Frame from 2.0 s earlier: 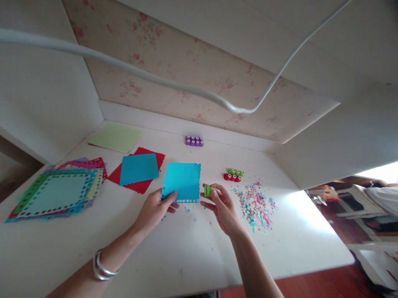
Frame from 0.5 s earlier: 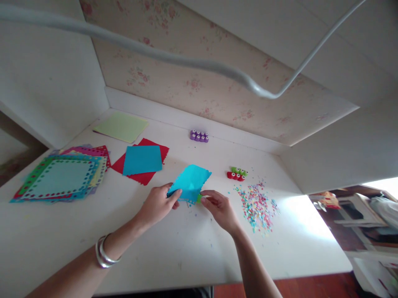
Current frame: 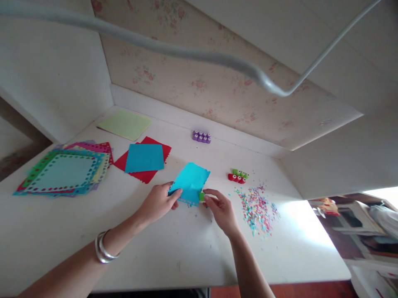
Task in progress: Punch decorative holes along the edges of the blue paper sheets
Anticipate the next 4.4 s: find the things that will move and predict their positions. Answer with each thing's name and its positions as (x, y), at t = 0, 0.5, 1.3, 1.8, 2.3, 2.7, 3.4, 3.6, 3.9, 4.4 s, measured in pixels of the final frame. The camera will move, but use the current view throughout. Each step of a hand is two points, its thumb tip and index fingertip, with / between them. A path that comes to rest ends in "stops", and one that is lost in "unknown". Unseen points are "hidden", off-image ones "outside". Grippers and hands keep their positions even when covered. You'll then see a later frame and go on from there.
small green craft punch: (201, 197) (197, 198) (195, 205) (196, 205) (196, 206) (194, 206) (205, 208) (213, 202) (235, 167) hidden
left hand: (184, 189)/(181, 196) (183, 191)/(180, 197) (186, 205)/(188, 198) (186, 204)/(187, 198) (185, 204)/(186, 198) (185, 202)/(185, 197) (184, 199)/(188, 194) (184, 199)/(187, 194) (184, 199)/(188, 194) (179, 190)/(180, 182)
right hand: (206, 197)/(204, 194) (201, 199)/(198, 199) (198, 202)/(196, 202) (197, 203)/(199, 203) (197, 202)/(208, 209) (195, 204)/(207, 209) (206, 210)/(206, 212) (218, 202)/(213, 200) (238, 169)/(235, 166) (230, 160)/(224, 157)

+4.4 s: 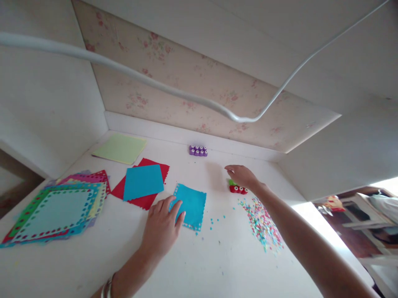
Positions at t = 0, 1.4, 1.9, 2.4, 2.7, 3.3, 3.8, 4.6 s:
blue paper sheet with punched edges: (188, 206) (188, 200) (186, 197) (187, 199) (190, 201) (184, 202) stops
small purple craft punch: (205, 153) (210, 203) (204, 210) (205, 210) (201, 212) (198, 214) (196, 216) (195, 216)
left hand: (182, 212)/(182, 203) (183, 203)/(180, 197) (182, 204)/(178, 198) (182, 205)/(178, 198) (183, 208)/(181, 201) (186, 213)/(180, 196) (188, 220)/(188, 209) (188, 220)/(188, 209)
right hand: (229, 172)/(223, 169) (215, 206)/(209, 200) (206, 213)/(204, 207) (207, 212)/(203, 206) (202, 215)/(200, 208) (200, 212)/(198, 211) (198, 213)/(199, 215) (193, 214)/(210, 218)

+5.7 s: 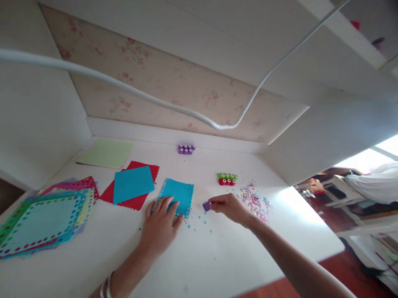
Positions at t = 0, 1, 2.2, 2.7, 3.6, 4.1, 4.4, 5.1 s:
small purple craft punch: (206, 206) (234, 172) stops
small purple craft punch: (190, 151) (190, 151) (198, 179) (197, 200) (194, 202) stops
left hand: (179, 214)/(180, 204) (180, 213)/(180, 203) (169, 206)/(164, 191) (165, 212)/(158, 193) (172, 199)/(168, 197) (173, 200)/(169, 197) (173, 202)/(170, 199) (172, 203)/(172, 201)
right hand: (211, 206)/(207, 204) (238, 171)/(234, 170) (199, 177)/(197, 175) (199, 202)/(196, 197) (197, 205)/(193, 200) stops

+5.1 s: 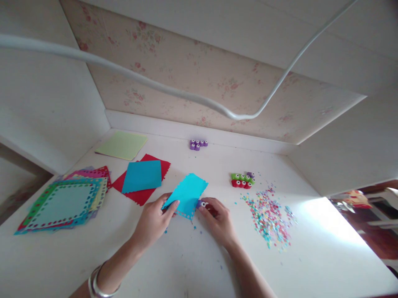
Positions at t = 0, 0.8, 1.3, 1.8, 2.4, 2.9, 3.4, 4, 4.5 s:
small purple craft punch: (201, 204) (200, 205) (200, 207) (197, 210) (197, 211) (197, 211) (197, 210) (206, 222) (237, 189)
left hand: (178, 202)/(178, 199) (180, 205)/(179, 200) (180, 204)/(179, 200) (182, 206)/(177, 189) (186, 215)/(185, 202) (186, 214)/(185, 202) (187, 215)/(188, 205) (184, 213)/(187, 203) (182, 211)/(185, 203)
right hand: (202, 208)/(200, 203) (201, 208)/(201, 203) (202, 212)/(199, 206) (202, 204)/(199, 202) (196, 208)/(204, 212) (193, 209)/(212, 212) (193, 208)/(211, 217) (206, 218)/(210, 219) (239, 192)/(236, 189)

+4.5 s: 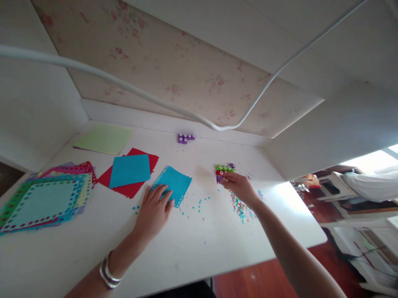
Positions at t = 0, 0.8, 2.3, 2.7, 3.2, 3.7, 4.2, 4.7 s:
small purple craft punch: (220, 178) (229, 162) stops
small purple craft punch: (185, 141) (185, 141) (196, 190) (190, 196) stops
left hand: (171, 200)/(174, 193) (172, 198)/(174, 192) (165, 189)/(161, 186) (165, 187)/(160, 185) (166, 190)/(161, 187) stops
right hand: (221, 181)/(219, 178) (229, 162)/(227, 162) (197, 191)/(197, 186) (192, 197)/(189, 191) (190, 197)/(189, 191) stops

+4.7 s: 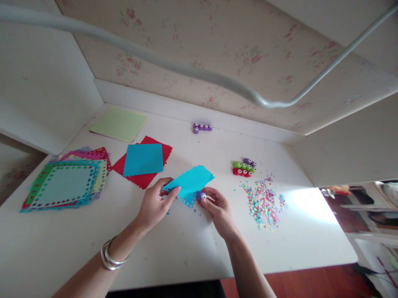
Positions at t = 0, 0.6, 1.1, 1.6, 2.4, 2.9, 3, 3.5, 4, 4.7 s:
small purple craft punch: (201, 196) (200, 195) (197, 197) (192, 198) (191, 198) (188, 195) (188, 194) (194, 197) (203, 203) (242, 158)
left hand: (180, 188)/(175, 183) (183, 190)/(180, 183) (183, 193)/(180, 180) (190, 199)/(191, 187) (190, 201)/(189, 188) (189, 199)/(190, 187) (189, 199)/(190, 187) (190, 200)/(190, 188) (187, 196)/(188, 186) (185, 196)/(187, 185)
right hand: (202, 198)/(203, 191) (201, 197)/(201, 192) (203, 200)/(198, 192) (198, 196)/(196, 194) (198, 194)/(211, 200) (195, 196)/(215, 199) (195, 197)/(214, 200) (198, 197)/(213, 202) (206, 206)/(205, 201) (246, 157)/(240, 155)

